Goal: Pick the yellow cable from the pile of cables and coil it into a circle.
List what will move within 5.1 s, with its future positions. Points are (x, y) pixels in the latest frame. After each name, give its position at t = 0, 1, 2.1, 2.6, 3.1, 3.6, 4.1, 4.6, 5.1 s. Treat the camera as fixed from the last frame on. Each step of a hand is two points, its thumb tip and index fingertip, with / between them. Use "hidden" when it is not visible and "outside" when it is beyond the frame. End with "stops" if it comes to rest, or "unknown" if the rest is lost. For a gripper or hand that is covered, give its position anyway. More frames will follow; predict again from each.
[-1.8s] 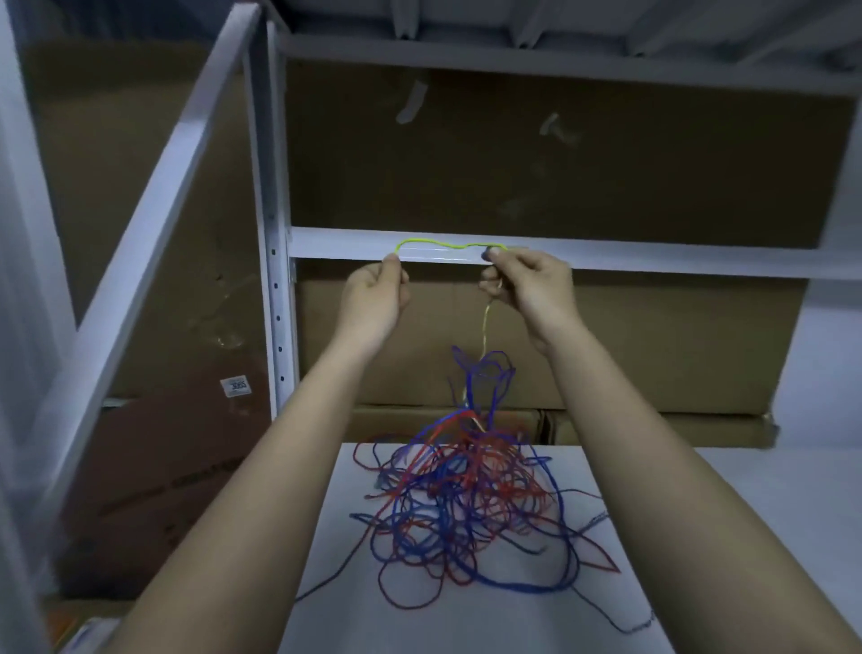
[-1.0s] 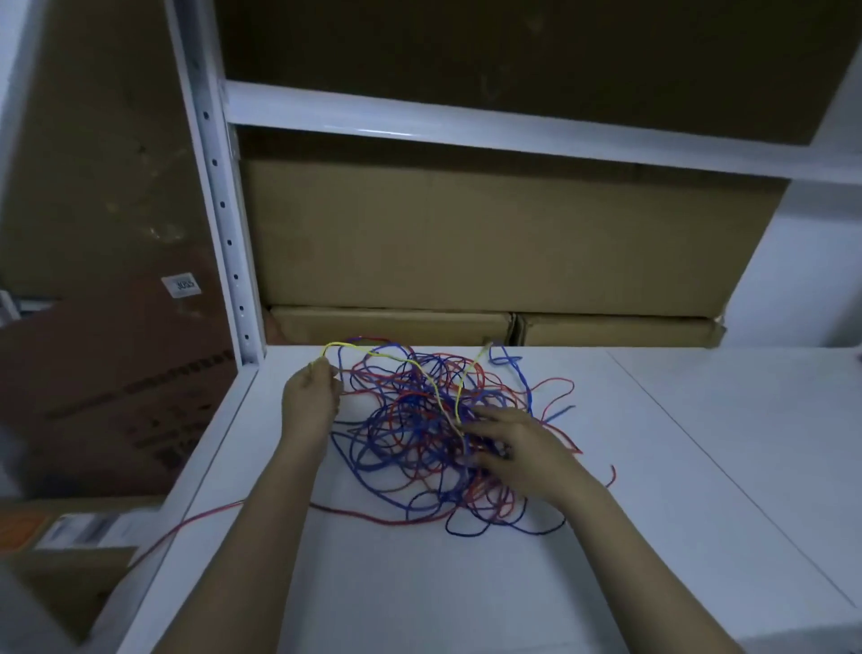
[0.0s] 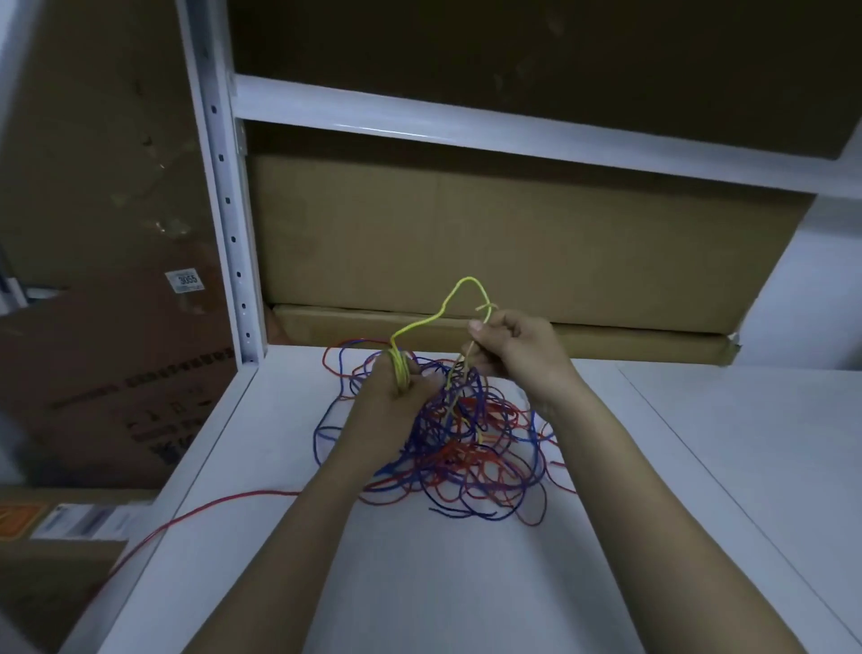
yellow cable: (431, 318) (409, 283) (425, 310) (454, 321) (401, 324) (411, 299) (311, 276) (351, 304) (391, 357)
tangle of red and blue cables: (444, 438) (446, 429) (443, 433) (446, 430) (424, 446) stops
left hand: (437, 373)/(417, 383) (431, 337)/(405, 331) (441, 383)/(412, 382) (448, 391)/(425, 385) (420, 342)/(395, 367) (397, 295)/(396, 332) (280, 238)/(299, 247) (335, 303)/(362, 318) (381, 313)/(357, 372)
right hand: (472, 324)/(474, 341) (484, 459)/(481, 461) (447, 362)/(446, 376) (473, 336)/(466, 357) (481, 363)/(479, 377) (417, 313)/(399, 319) (372, 323)/(376, 366) (388, 359)/(383, 363) (408, 352)/(425, 383)

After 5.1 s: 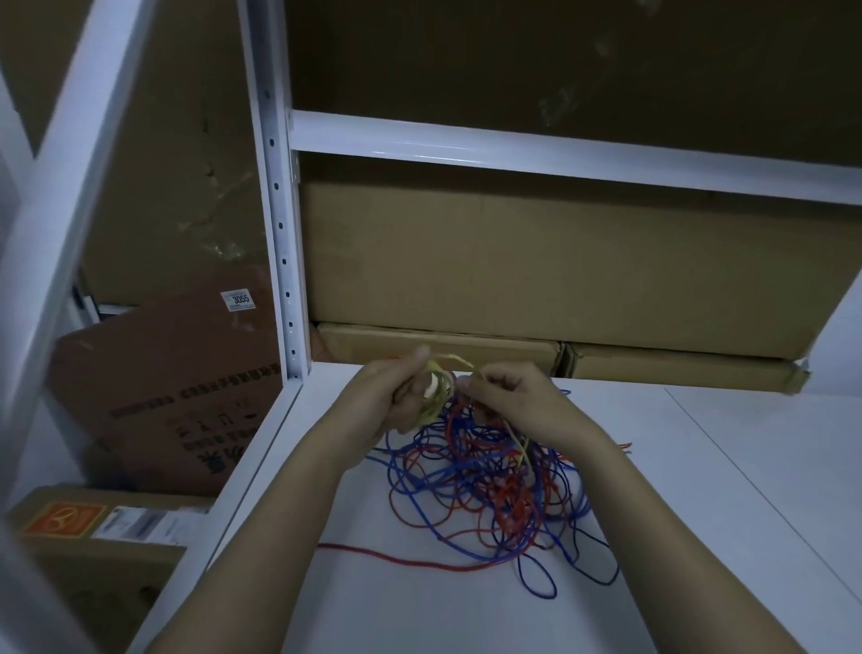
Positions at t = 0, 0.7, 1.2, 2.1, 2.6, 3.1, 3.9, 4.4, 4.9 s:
yellow cable: (440, 384) (428, 317) (447, 461) (468, 344) (468, 277) (417, 308) (384, 361) (395, 389) (412, 417)
left hand: (432, 340)/(408, 399) (453, 330)/(453, 339) (477, 477)/(434, 484) (475, 334)/(472, 369) (454, 282)/(459, 322) (404, 280)/(405, 314) (374, 333)/(404, 333) (401, 377)/(416, 403) (410, 372)/(405, 424)
right hand: (457, 379)/(473, 410) (468, 431)/(458, 445) (501, 468)/(475, 462) (506, 435)/(491, 439) (523, 287)/(502, 296) (477, 303)/(487, 357) (411, 426)/(413, 422) (418, 392)/(429, 395) (438, 378)/(426, 387)

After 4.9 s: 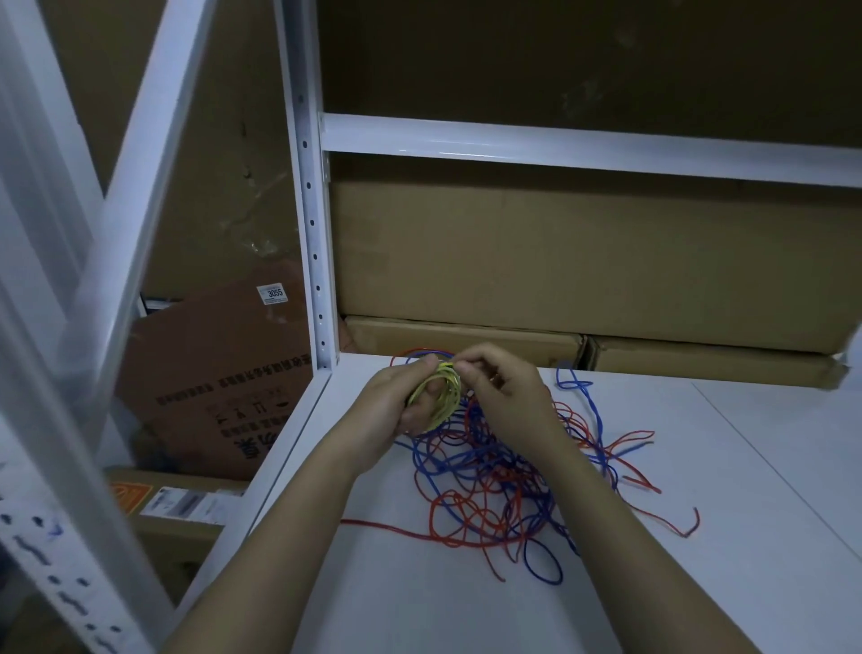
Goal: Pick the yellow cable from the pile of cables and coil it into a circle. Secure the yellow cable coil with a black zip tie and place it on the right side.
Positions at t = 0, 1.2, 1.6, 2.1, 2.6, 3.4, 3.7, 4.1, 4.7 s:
yellow cable: (436, 395) (590, 438) outside outside outside outside outside outside outside
left hand: (434, 354)/(430, 400) (587, 388)/(585, 390) outside outside outside outside outside outside outside
right hand: (460, 360)/(449, 368) (611, 401)/(580, 394) outside outside outside outside outside outside outside

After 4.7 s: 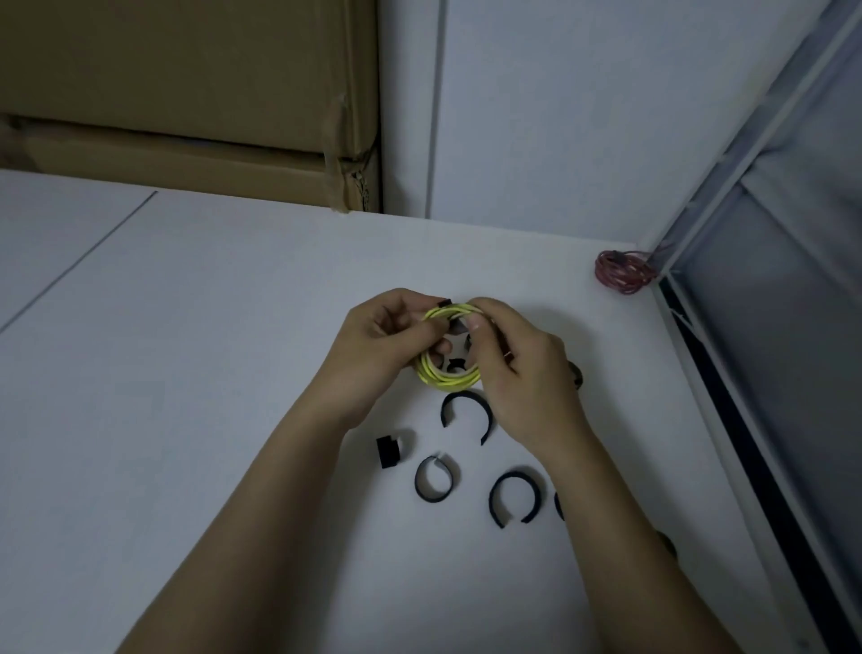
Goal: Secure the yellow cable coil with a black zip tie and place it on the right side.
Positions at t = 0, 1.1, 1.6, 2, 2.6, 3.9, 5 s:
yellow cable: (450, 348) (450, 356) (464, 366) (472, 369) (470, 365) (438, 336) (608, 327)
black strap tie: (444, 305) (469, 318) (481, 333) (481, 330) (482, 331) (452, 300) (630, 314)
left hand: (438, 325)/(447, 313) (462, 331)/(481, 321) (468, 343)/(477, 341) (471, 336)/(483, 318) (457, 332)/(472, 322) (439, 309)/(447, 305) (446, 306)/(452, 294)
right hand: (475, 315)/(457, 319) (476, 321)/(472, 309) (484, 319)/(481, 318) (485, 312)/(484, 313) (487, 315)/(482, 316) (467, 321)/(475, 277) (641, 318)/(630, 338)

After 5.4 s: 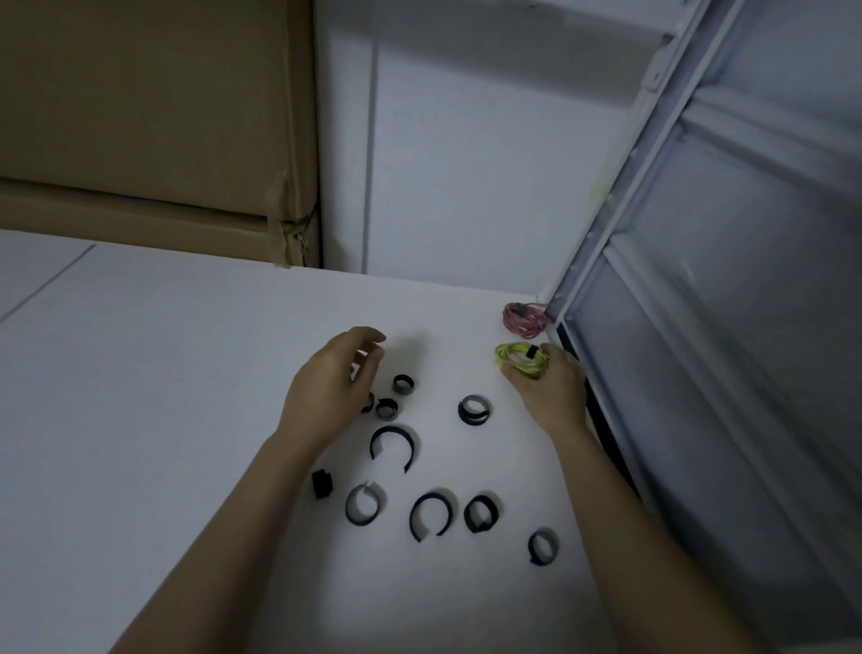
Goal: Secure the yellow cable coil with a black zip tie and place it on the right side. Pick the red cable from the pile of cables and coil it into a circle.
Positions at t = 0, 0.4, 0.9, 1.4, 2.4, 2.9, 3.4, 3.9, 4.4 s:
yellow cable: (520, 359) (511, 360) (512, 381) hidden hidden hidden hidden hidden hidden
black strap tie: (532, 352) (528, 360) (521, 372) hidden hidden hidden hidden hidden hidden
left hand: (376, 348)/(383, 338) (363, 349)/(367, 338) outside outside outside outside outside outside unknown
right hand: (498, 365)/(528, 370) (496, 360)/(510, 342) (187, 352)/(182, 327) outside outside outside outside outside unknown

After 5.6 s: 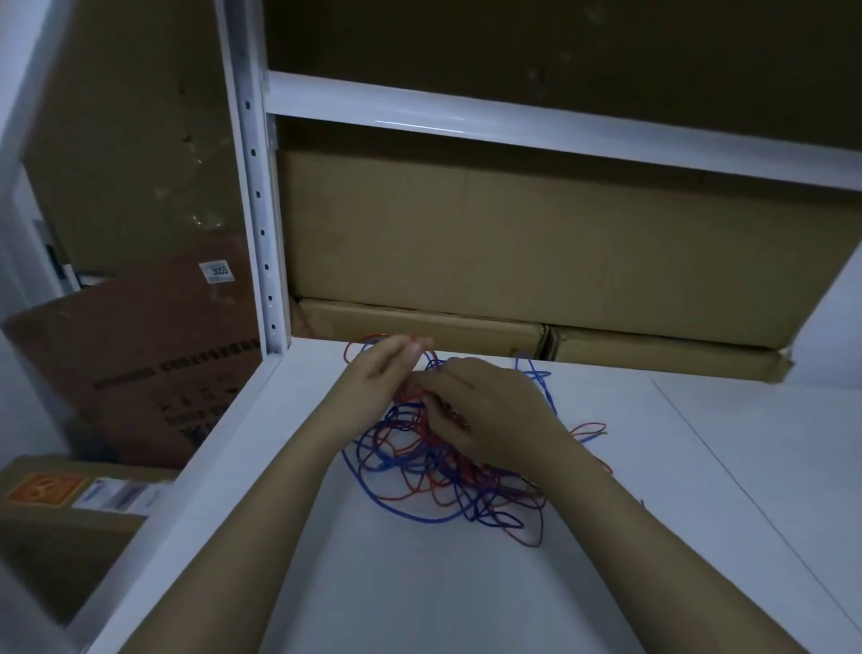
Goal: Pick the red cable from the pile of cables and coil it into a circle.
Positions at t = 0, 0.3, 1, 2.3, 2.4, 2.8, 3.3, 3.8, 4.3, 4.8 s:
long red cable: (415, 371) (421, 349) (353, 327) (451, 352) (468, 300) (501, 31) outside (372, 259) (373, 289) (419, 336)
tangle of red and blue cables: (444, 452) (444, 452) (444, 452) (444, 452) (444, 452) (463, 401) (421, 439) stops
left hand: (420, 341)/(440, 341) (414, 336)/(443, 353) (330, 322)/(340, 332) (436, 340)/(412, 359) (449, 299)/(424, 329) (468, 34)/(445, 92) outside/(420, 31) (363, 220)/(376, 229) (391, 304)/(386, 324) (407, 326)/(373, 367)
right hand: (428, 396)/(427, 392) (443, 334)/(430, 335) (419, 381)/(420, 348) (471, 346)/(495, 369) (482, 298)/(515, 330) (516, 38)/(530, 121) (506, 41)/(506, 8) (403, 299)/(395, 309) (403, 360)/(403, 366) (442, 310)/(438, 323)

